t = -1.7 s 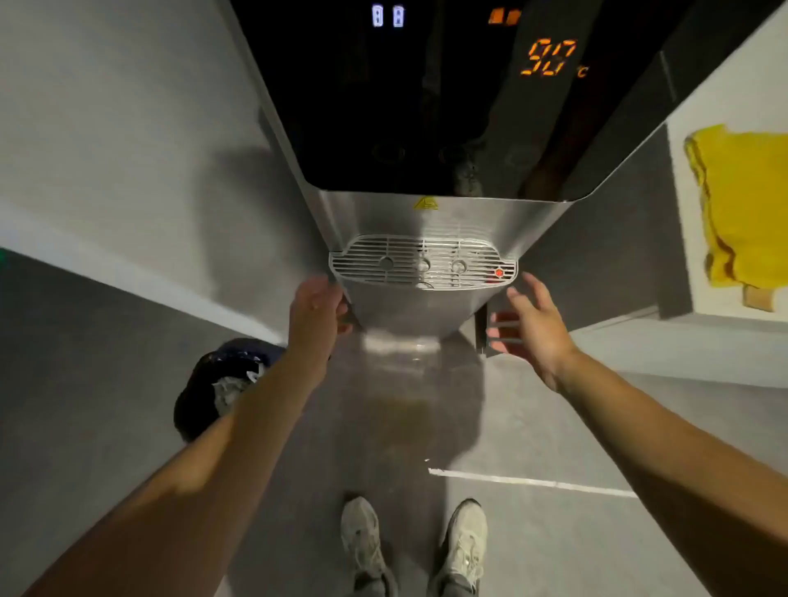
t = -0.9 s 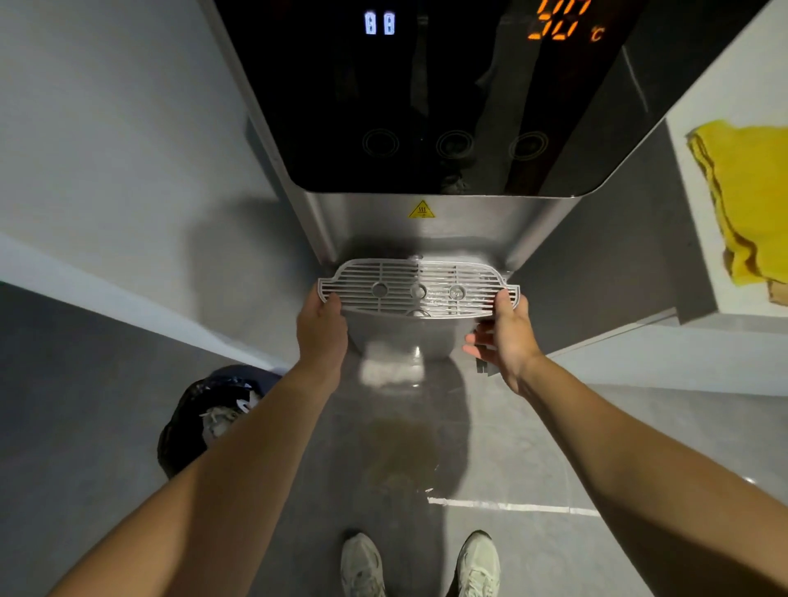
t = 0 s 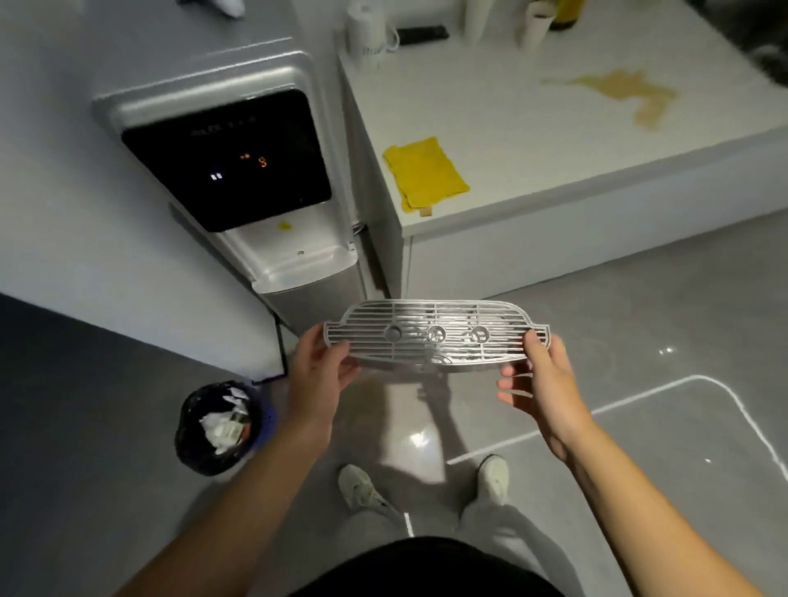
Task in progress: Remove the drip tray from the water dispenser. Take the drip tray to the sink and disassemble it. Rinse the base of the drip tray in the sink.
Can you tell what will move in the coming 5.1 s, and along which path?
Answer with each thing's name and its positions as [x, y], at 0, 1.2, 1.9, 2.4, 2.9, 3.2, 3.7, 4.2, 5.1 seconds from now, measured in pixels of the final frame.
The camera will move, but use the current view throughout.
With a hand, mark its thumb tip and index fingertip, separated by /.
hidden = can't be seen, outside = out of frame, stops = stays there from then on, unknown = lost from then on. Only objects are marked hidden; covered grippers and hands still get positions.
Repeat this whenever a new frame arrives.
gray drip tray base: [437, 341] outside outside outside outside outside outside outside outside
slotted drip tray grid: [437, 332] outside outside outside outside outside outside outside outside
left hand: [341, 347]/[340, 327] outside outside outside outside outside outside outside outside
right hand: [526, 333]/[516, 343] outside outside outside outside outside outside outside outside

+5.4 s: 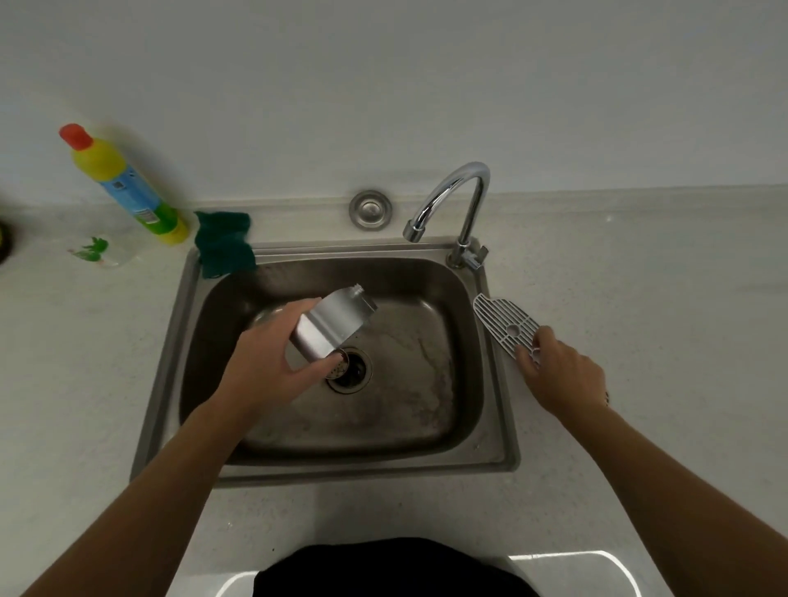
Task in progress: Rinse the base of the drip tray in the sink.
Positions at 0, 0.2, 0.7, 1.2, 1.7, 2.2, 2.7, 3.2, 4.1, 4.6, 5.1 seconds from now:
gray drip tray base: [334, 322] [328, 309] [360, 300] [384, 286] [407, 294] [370, 296] [385, 313] [376, 309] [374, 306] [368, 306] [326, 311]
slotted drip tray grid: [534, 346] [519, 341] [527, 337] stops
left hand: [333, 350]/[319, 298] [279, 307]/[274, 291] [261, 298]/[287, 299] [282, 286]/[312, 286] [340, 313]/[351, 312] [286, 282]/[293, 283] [313, 351]/[324, 340] [304, 328]/[305, 298] [299, 302]/[276, 279] [288, 323]/[278, 313] [292, 317]/[264, 277]
right hand: [521, 346]/[538, 351] [506, 303]/[516, 304] [474, 232]/[486, 244] [477, 254]/[476, 271] [477, 280]/[476, 282] [450, 308]/[442, 308] [453, 280]/[455, 277] [443, 307]/[445, 289] [451, 278]/[438, 310] [419, 289]/[424, 270] [432, 321]/[435, 285]

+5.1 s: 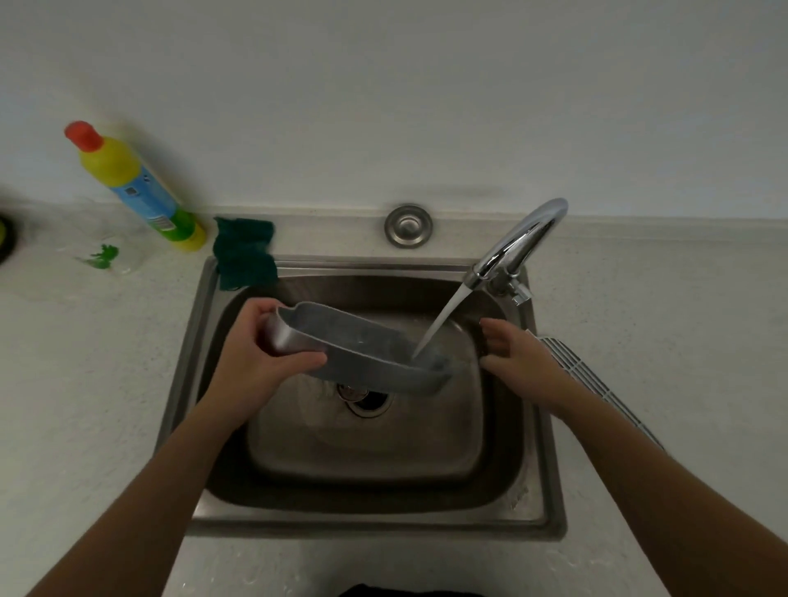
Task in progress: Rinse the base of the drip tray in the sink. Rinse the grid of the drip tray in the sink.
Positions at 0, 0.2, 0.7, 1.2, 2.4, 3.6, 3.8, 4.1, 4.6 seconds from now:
gray drip tray base: [359, 350] [341, 361] [364, 379] [374, 400] [131, 325] stops
slotted drip tray grid: [596, 389] [596, 389] [596, 389] [620, 452] [276, 406] [406, 372] [414, 349] [415, 328] [403, 334]
left hand: [322, 360]/[293, 312] [344, 381]/[340, 315] [355, 423]/[378, 370] [366, 448]/[330, 389] [111, 388]/[53, 390] [316, 364]/[330, 358] [323, 348]/[337, 344] [328, 329]/[345, 326] [316, 335]/[333, 330]
right hand: [475, 365]/[479, 320] [486, 336]/[477, 316] [516, 319]/[506, 309] [534, 362]/[544, 341] [380, 397]/[367, 385] [519, 314]/[548, 284] [531, 288]/[529, 300] [514, 304]/[512, 305] [491, 328]/[478, 336]

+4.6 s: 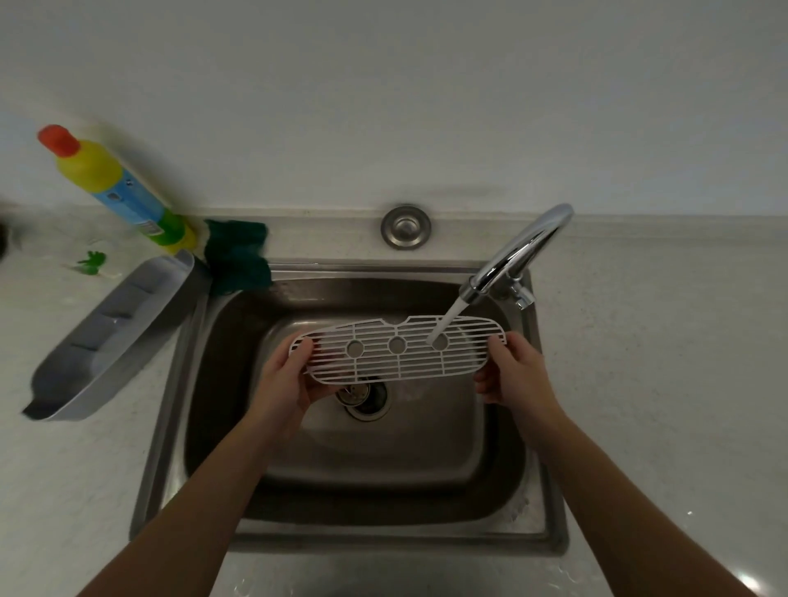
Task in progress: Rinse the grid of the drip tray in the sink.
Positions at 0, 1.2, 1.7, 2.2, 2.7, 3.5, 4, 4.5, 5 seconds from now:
slotted drip tray grid: [398, 348] [400, 352] [392, 350] [377, 359] [379, 353] [454, 363] [380, 356] [334, 356] [306, 398]
left hand: [309, 344]/[327, 338] [355, 346]/[354, 331] [314, 365]/[320, 356] [296, 381]/[303, 374] [282, 377]/[295, 367] [363, 356]/[375, 330] [290, 381]/[303, 385] [266, 354]/[278, 361] [267, 396]/[272, 406]
right hand: [491, 337]/[478, 345] [465, 366]/[459, 371] [473, 314]/[460, 328] [466, 333]/[469, 326] [479, 341]/[466, 336] [562, 378]/[550, 362] [482, 328]/[474, 336] [517, 304]/[510, 302] [446, 431]/[445, 427]

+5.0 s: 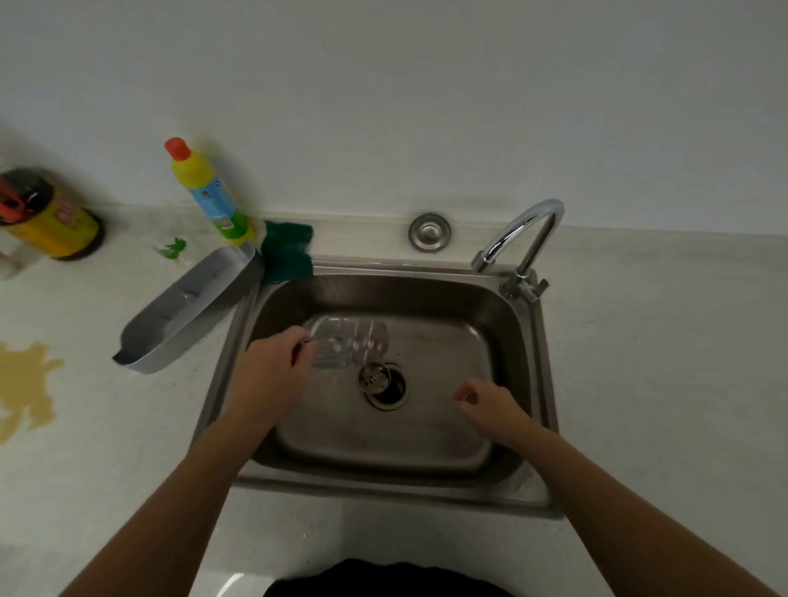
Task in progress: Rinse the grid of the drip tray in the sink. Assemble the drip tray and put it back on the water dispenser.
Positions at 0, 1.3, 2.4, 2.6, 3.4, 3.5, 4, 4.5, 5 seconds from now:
gray drip tray base: [188, 308] [192, 301] [182, 382] [184, 382] [207, 372] [210, 373] [209, 371] [182, 409] outside
slotted drip tray grid: [346, 342] [255, 330] [157, 364] [159, 364] [170, 363] [175, 364] [174, 364] [140, 411] outside
left hand: [313, 344]/[316, 352] [142, 324]/[134, 310] [105, 421]/[83, 382] [104, 418]/[85, 384] [77, 391]/[75, 384] [84, 394]/[80, 387] [84, 395]/[98, 407] [15, 471]/[23, 458] outside
right hand: [458, 403]/[457, 401] [261, 356]/[281, 301] [163, 388]/[172, 333] [163, 389]/[172, 333] [217, 335]/[238, 306] [224, 342]/[244, 313] [236, 339]/[244, 337] [230, 379]/[233, 374] [49, 551]/[61, 543]

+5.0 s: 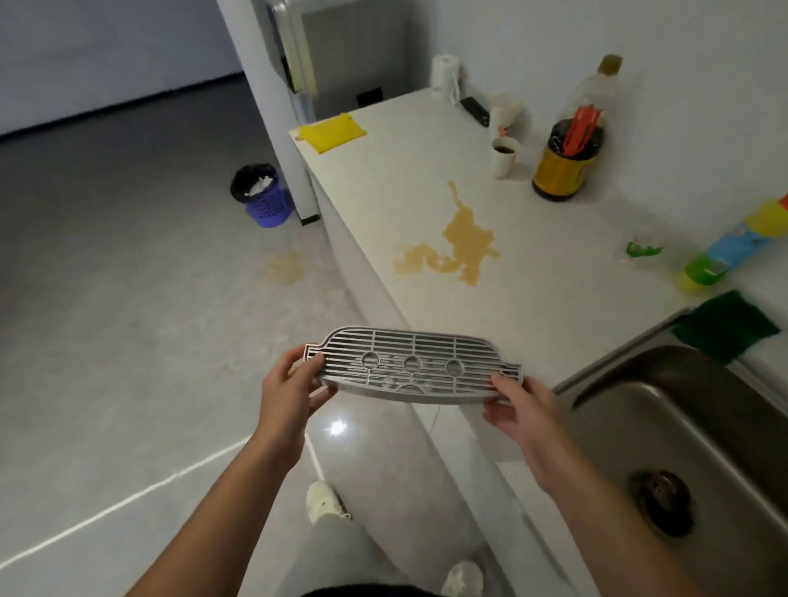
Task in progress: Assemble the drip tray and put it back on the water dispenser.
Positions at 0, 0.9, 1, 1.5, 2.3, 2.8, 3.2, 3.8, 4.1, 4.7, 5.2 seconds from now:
gray drip tray base: [411, 373] [148, 244] [140, 224] [143, 154] [233, 112] [279, 126] [303, 146] [309, 144] [310, 144] [287, 110] [287, 110]
slotted drip tray grid: [411, 363] [134, 232] [126, 212] [131, 142] [227, 101] [276, 117] [300, 138] [306, 136] [307, 136] [290, 110] [290, 110]
left hand: [315, 360]/[322, 350] [66, 254]/[74, 251] [61, 231]/[67, 229] [84, 146]/[90, 146] [203, 93]/[209, 94] [262, 106]/[267, 106] [290, 127]/[291, 127] [297, 128]/[295, 130] [296, 127]/[296, 135] [279, 104]/[280, 109] [269, 90]/[273, 89]
right hand: [491, 379]/[489, 379] [208, 226]/[212, 232] [198, 210]/[204, 216] [188, 152]/[192, 158] [256, 123]/[260, 129] [292, 143]/[296, 149] [314, 162]/[318, 167] [320, 158]/[321, 161] [320, 157]/[319, 158] [282, 126]/[287, 127] [316, 128]/[329, 136]

